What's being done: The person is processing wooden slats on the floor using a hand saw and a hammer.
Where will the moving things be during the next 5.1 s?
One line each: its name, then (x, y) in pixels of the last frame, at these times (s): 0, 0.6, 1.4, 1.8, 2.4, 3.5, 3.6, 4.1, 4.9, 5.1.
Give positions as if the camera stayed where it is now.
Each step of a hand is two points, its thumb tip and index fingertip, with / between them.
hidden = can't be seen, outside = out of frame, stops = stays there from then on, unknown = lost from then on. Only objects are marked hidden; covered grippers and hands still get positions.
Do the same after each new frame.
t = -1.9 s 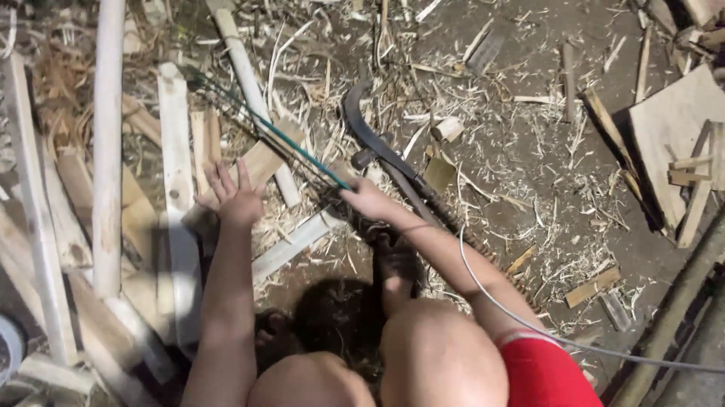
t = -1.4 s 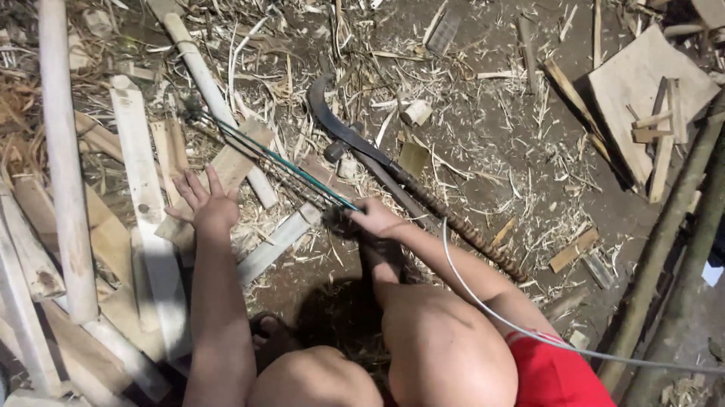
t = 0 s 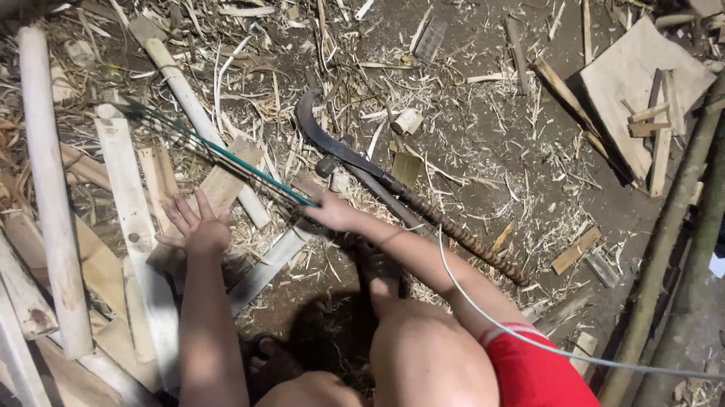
green-framed hacksaw: (224, 155) (187, 141) (197, 143) (265, 179) (232, 163) (261, 166) (245, 153) (253, 165) (262, 174) (264, 174)
right hand: (299, 212)/(305, 215) (270, 196)/(280, 202) (275, 192)/(285, 202) (340, 233)/(348, 236) (306, 224)/(317, 229) (332, 220)/(335, 228) (319, 210)/(329, 219) (324, 220)/(334, 230) (332, 228)/(339, 235) (334, 222)/(342, 228)

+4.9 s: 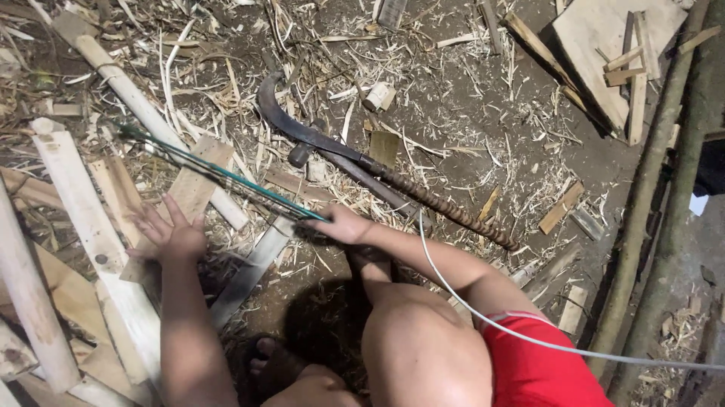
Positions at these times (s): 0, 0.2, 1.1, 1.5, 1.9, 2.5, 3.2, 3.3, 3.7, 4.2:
green-framed hacksaw: (227, 175) (229, 175) (168, 156) (246, 192) (167, 159) (145, 162) (153, 156) (162, 164) (215, 177) (238, 186)
left hand: (197, 212)/(163, 196) (193, 216)/(158, 196) (192, 228)/(163, 210) (194, 227)/(164, 210) (190, 227)/(163, 211) (188, 231)/(158, 216) (190, 233)/(161, 217) (189, 234)/(161, 219) (187, 232)/(158, 218) (191, 228)/(159, 213)
right hand: (310, 225)/(319, 231) (312, 219)/(321, 223) (257, 217)/(269, 226) (324, 239)/(331, 242) (256, 208)/(272, 218) (238, 208)/(256, 218) (239, 203)/(252, 206) (244, 208)/(258, 217) (302, 222)/(318, 221) (321, 230)/(331, 239)

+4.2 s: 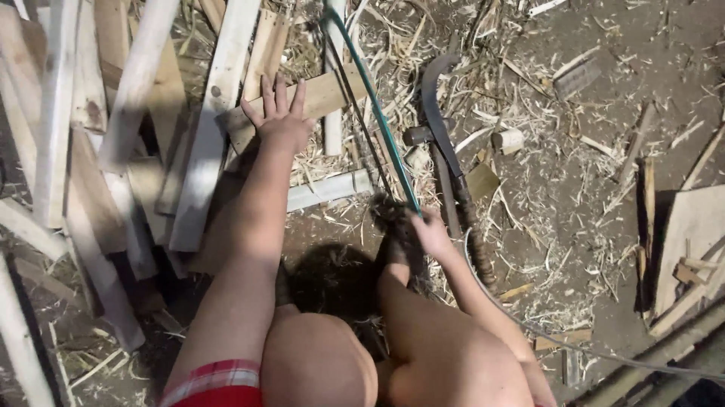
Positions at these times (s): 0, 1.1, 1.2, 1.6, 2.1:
green-framed hacksaw: (378, 115) (339, 38) (351, 67) (360, 70) (383, 116)
right hand: (408, 207)/(407, 220) (364, 143)/(363, 148) (377, 167)/(378, 168) (397, 166)/(392, 167) (416, 215)/(414, 217)

